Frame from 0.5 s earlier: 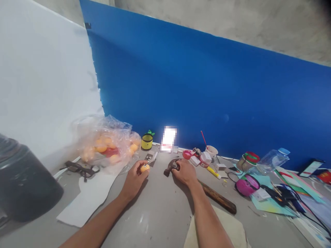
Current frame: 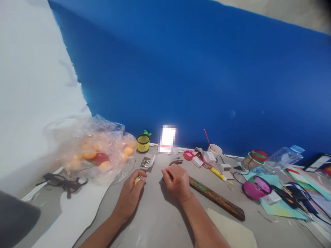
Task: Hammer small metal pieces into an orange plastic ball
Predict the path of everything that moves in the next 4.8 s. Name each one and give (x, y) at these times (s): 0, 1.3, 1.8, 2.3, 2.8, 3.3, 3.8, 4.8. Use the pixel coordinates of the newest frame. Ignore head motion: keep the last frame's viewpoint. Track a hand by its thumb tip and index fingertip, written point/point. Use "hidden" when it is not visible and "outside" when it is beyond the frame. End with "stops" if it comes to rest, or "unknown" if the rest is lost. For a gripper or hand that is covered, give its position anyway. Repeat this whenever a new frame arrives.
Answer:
orange plastic ball: (138, 180) hidden hidden hidden hidden hidden (140, 192) (139, 183)
left hand: (145, 176)/(145, 180) (144, 165)/(144, 170) (144, 165)/(143, 169) (143, 164)/(143, 167) (146, 161)/(145, 164) (147, 154)/(150, 155) (152, 179)/(149, 185) (143, 187)/(146, 177)
right hand: (165, 170)/(165, 179) (155, 170)/(157, 177) (155, 170)/(158, 179) (154, 171)/(158, 179) (153, 171)/(157, 179) (154, 171)/(157, 178) (155, 170)/(156, 178) (151, 178)/(148, 179)

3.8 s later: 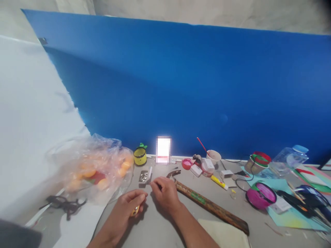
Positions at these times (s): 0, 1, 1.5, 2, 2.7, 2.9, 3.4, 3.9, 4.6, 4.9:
orange plastic ball: (135, 210) (135, 200) (138, 196) (139, 191) (140, 192) (140, 193) (140, 194) (140, 195) (141, 198) (141, 198)
small metal thumbtack: hidden (145, 193) (146, 192) (148, 185) (146, 189) (144, 191) (144, 193) (143, 194) hidden hidden
left hand: (146, 195)/(144, 201) (138, 204)/(143, 192) (144, 196)/(144, 188) (142, 194)/(141, 183) (145, 196)/(141, 187) (145, 196)/(141, 185) (145, 198)/(146, 187) (144, 198)/(146, 187) (146, 200)/(146, 190) (147, 201)/(147, 191)
right hand: (152, 184)/(153, 192) (148, 193)/(145, 195) (146, 194)/(145, 196) (149, 188)/(149, 188) (145, 189)/(147, 189) (142, 193)/(145, 192) (142, 195)/(145, 194) (141, 195)/(145, 195) (141, 199)/(146, 198) (141, 199)/(146, 198)

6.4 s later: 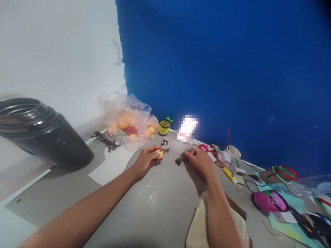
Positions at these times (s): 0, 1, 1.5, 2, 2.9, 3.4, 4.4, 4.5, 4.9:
wooden-handled claw hammer: (212, 182) (212, 174) (215, 173) (213, 174) (216, 183) (217, 189) (211, 183) stops
left hand: (163, 154)/(164, 151) (167, 163)/(164, 153) (167, 161)/(164, 153) (167, 163)/(164, 153) (161, 154)/(161, 152) (163, 146)/(162, 150) (163, 143)/(163, 143) stops
right hand: (186, 153)/(191, 158) (181, 153)/(179, 151) (182, 152)/(179, 147) (181, 154)/(178, 152) (186, 162)/(187, 163) (178, 151)/(179, 155) (157, 169)/(159, 169) stops

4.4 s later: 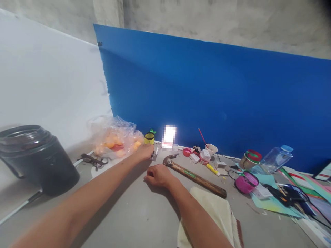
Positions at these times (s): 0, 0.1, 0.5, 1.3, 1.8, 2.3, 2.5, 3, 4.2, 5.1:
small metal thumbtack: hidden hidden hidden (154, 157) (156, 157) (163, 158) (163, 158) (160, 162) (158, 164) hidden
left hand: (150, 154)/(151, 154) (151, 154)/(151, 155) (149, 154)/(150, 156) (155, 159)/(154, 163) (156, 160)/(156, 164) (159, 167)/(158, 160) (159, 168)/(158, 160) (159, 169)/(158, 162) (159, 170)/(160, 164) (158, 168)/(159, 165)
right hand: (146, 179)/(148, 179) (146, 179)/(148, 179) (145, 179)/(148, 179) (156, 156)/(156, 156) (155, 158)/(155, 158) (164, 156)/(165, 156) (163, 157)/(164, 158) (160, 161)/(162, 162) (157, 165)/(159, 166) (156, 167)/(157, 167)

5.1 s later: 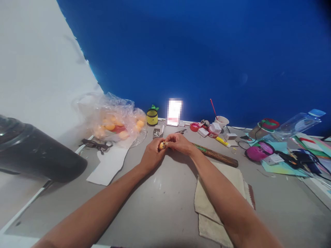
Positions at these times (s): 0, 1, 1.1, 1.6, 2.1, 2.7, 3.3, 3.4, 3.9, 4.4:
orange plastic ball: (162, 145) (161, 141) (160, 141) (158, 140) (157, 141) (157, 141) (160, 142) (158, 144) hidden hidden
wooden-handled claw hammer: (205, 152) (203, 150) (208, 151) (210, 152) (204, 140) (205, 138) (205, 138) (207, 142) (213, 148) (205, 149)
left hand: (166, 146)/(166, 143) (165, 143)/(166, 138) (163, 142)/(165, 140) (163, 144)/(163, 137) (165, 145)/(165, 140) (165, 146)/(165, 141) (166, 147)/(166, 144) (167, 147)/(166, 145) (166, 141)/(162, 148) (153, 129)/(156, 130)
right hand: (164, 145)/(165, 145) (172, 128)/(177, 136) (174, 132)/(181, 137) (181, 145)/(184, 143) (174, 138)/(174, 137) (176, 137)/(176, 137) (174, 135)/(174, 135) (175, 140)/(173, 135) (181, 142)/(180, 137) (181, 129)/(180, 125)

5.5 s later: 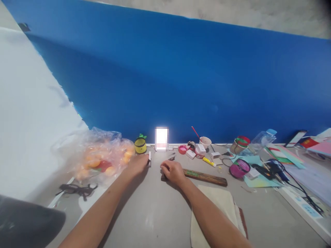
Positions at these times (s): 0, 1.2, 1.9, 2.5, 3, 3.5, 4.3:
orange plastic ball: hidden (150, 185) (153, 174) (153, 175) (155, 175) (154, 177) (155, 179)
small metal thumbtack: hidden hidden (161, 169) (158, 173) (158, 175) stops
left hand: (147, 164)/(148, 164) (153, 169)/(153, 178) (158, 177)/(155, 170) (159, 179)/(156, 170) (159, 180)/(158, 170) (160, 181)/(157, 172) (160, 182)/(157, 175)
right hand: (163, 167)/(161, 168) (153, 176)/(153, 177) (161, 168)/(164, 167) (157, 175)/(159, 173) (157, 177)/(160, 175) (156, 178)/(159, 177) (159, 179)/(160, 178)

